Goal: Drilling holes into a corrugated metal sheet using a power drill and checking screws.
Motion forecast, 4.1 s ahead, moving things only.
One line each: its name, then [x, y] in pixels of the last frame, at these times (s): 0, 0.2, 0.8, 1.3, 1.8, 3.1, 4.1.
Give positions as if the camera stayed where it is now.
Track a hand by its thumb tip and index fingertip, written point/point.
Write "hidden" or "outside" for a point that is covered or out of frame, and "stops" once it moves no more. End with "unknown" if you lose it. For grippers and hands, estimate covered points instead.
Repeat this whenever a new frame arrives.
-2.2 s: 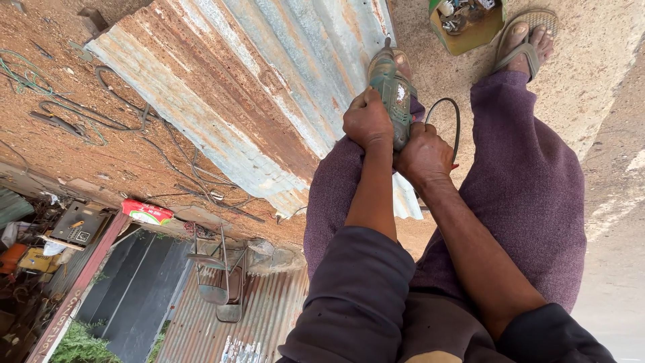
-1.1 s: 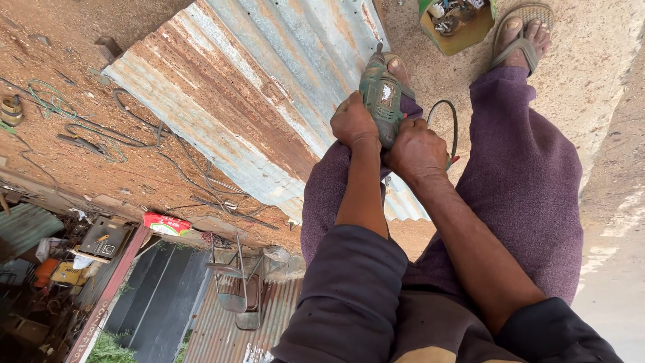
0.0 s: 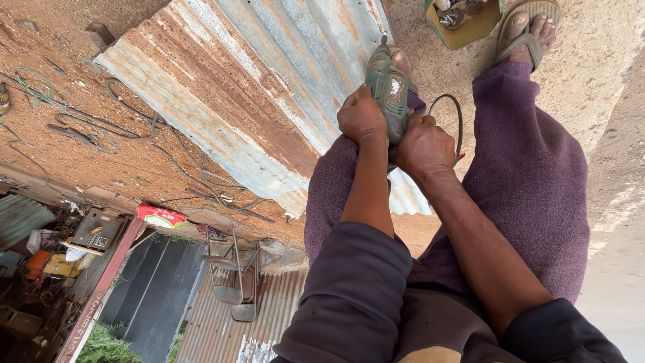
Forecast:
teal corded power drill: [389, 95] [389, 97] [385, 97] [381, 94] [458, 93] [532, 114] [545, 102]
left hand: [362, 86]/[367, 91] [363, 87]/[367, 91] [357, 87]/[362, 91] [353, 96]/[357, 92] [389, 86]/[394, 95] [336, 40]/[335, 37] [372, 71]/[369, 51]
right hand: [391, 150]/[419, 126] [393, 151]/[419, 127] [392, 152]/[415, 131] [394, 153]/[409, 128] [451, 150]/[471, 128] [501, 157]/[517, 153] [516, 152]/[539, 139]

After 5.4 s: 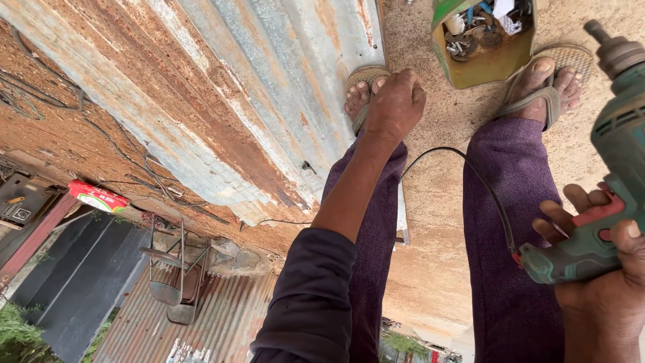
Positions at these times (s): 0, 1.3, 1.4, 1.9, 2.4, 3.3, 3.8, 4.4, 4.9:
teal corded power drill: [617, 166] [610, 168] [620, 164] [629, 181] [630, 193] outside outside outside outside
left hand: [418, 89]/[415, 83] [386, 86]/[337, 71] [389, 81]/[333, 66] [375, 61]/[339, 42] [377, 64]/[335, 49] outside outside [405, 6]/outside outside
right hand: [611, 232]/[594, 199] [594, 221]/[597, 191] [583, 220]/[597, 202] [610, 223]/[614, 206] [606, 234]/[616, 216] [601, 227]/[619, 203] [606, 230]/[628, 204] [608, 227]/[626, 204] [600, 223]/[613, 206]

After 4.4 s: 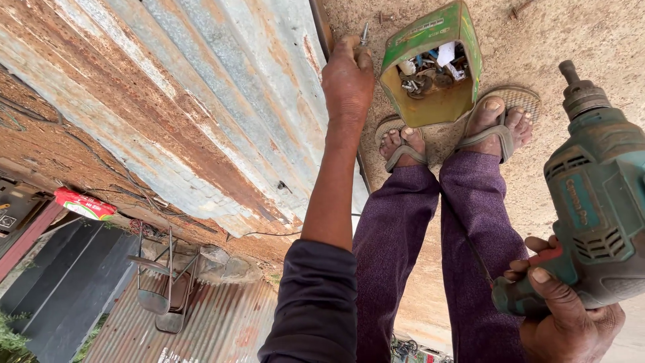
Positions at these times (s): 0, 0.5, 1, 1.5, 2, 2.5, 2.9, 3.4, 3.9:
teal corded power drill: [600, 197] [600, 193] [588, 194] [581, 198] [582, 198] [587, 195] [592, 194] [592, 195] [605, 197]
green plastic screw container: [431, 67] [431, 67] [431, 67] [431, 67] [431, 67] [431, 67] [444, 60] [437, 70] [453, 53]
small silver screw: [365, 33] [376, 17] [422, 104] [423, 103] hidden hidden hidden hidden hidden
left hand: [365, 48]/[357, 37] [377, 26]/[369, 22] [426, 117]/[420, 104] [430, 116]/[422, 102] [416, 111]/[408, 95] [439, 79]/[436, 65] [444, 81]/[445, 70] [458, 125]/[451, 95] [408, 28]/[417, 21]
right hand: [538, 267]/[558, 244] [530, 264]/[544, 246] [530, 259]/[551, 236] [524, 260]/[547, 235] [526, 265]/[549, 238] [529, 261]/[549, 240] [534, 258]/[553, 237] [532, 256]/[550, 235] [537, 261]/[559, 234]

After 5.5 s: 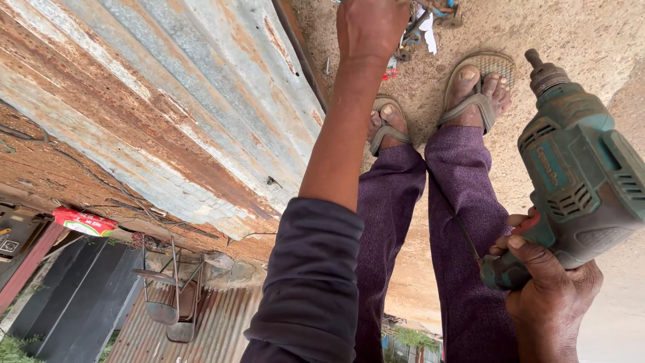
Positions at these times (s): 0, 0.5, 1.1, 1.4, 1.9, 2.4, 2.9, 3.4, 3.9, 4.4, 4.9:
teal corded power drill: [574, 168] [575, 170] [485, 204] [481, 210] [381, 238] [326, 265] [340, 205] [345, 207] [339, 207] [331, 203] [327, 201]
silver hex-head screw: hidden [421, 52] [390, 65] [392, 76] [358, 92] [335, 103] [319, 111] [319, 126] [318, 122] [317, 115] [316, 111]
right hand: [517, 238]/[535, 211] [517, 241]/[537, 214] [465, 289]/[488, 255] [463, 286]/[488, 252] [415, 306]/[424, 274] [358, 334]/[365, 296] [346, 257]/[364, 239] [348, 256]/[365, 236] [342, 256]/[362, 232] [335, 254]/[354, 227] [330, 253]/[350, 222]

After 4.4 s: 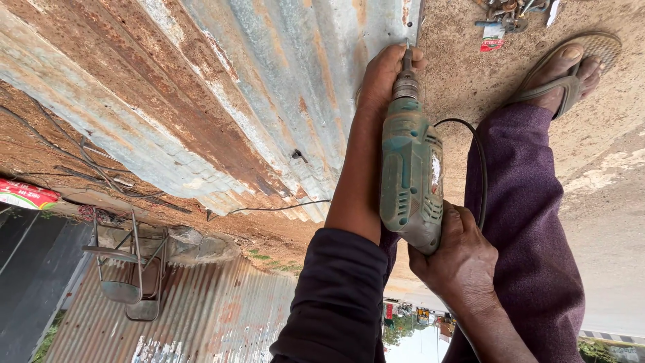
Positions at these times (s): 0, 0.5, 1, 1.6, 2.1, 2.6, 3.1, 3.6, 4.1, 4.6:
teal corded power drill: [410, 169] [408, 166] [414, 134] [420, 101] [415, 100] [416, 103] [415, 101] stops
silver hex-head screw: [407, 44] [407, 37] outside stops
left hand: [403, 47]/[417, 49] [402, 37]/[412, 48] [433, 127]/[393, 115] [430, 106]/[386, 88] [429, 96]/[382, 82] [430, 99]/[382, 84] [427, 98]/[380, 83] [425, 97]/[381, 83] stops
right hand: [415, 236]/[445, 200] [411, 234]/[444, 194] [417, 227]/[452, 177] [417, 208]/[450, 163] [412, 203]/[446, 163] [411, 205]/[448, 165] [409, 208]/[446, 165] [408, 209]/[448, 165] [410, 207]/[447, 166] [412, 206]/[450, 165]

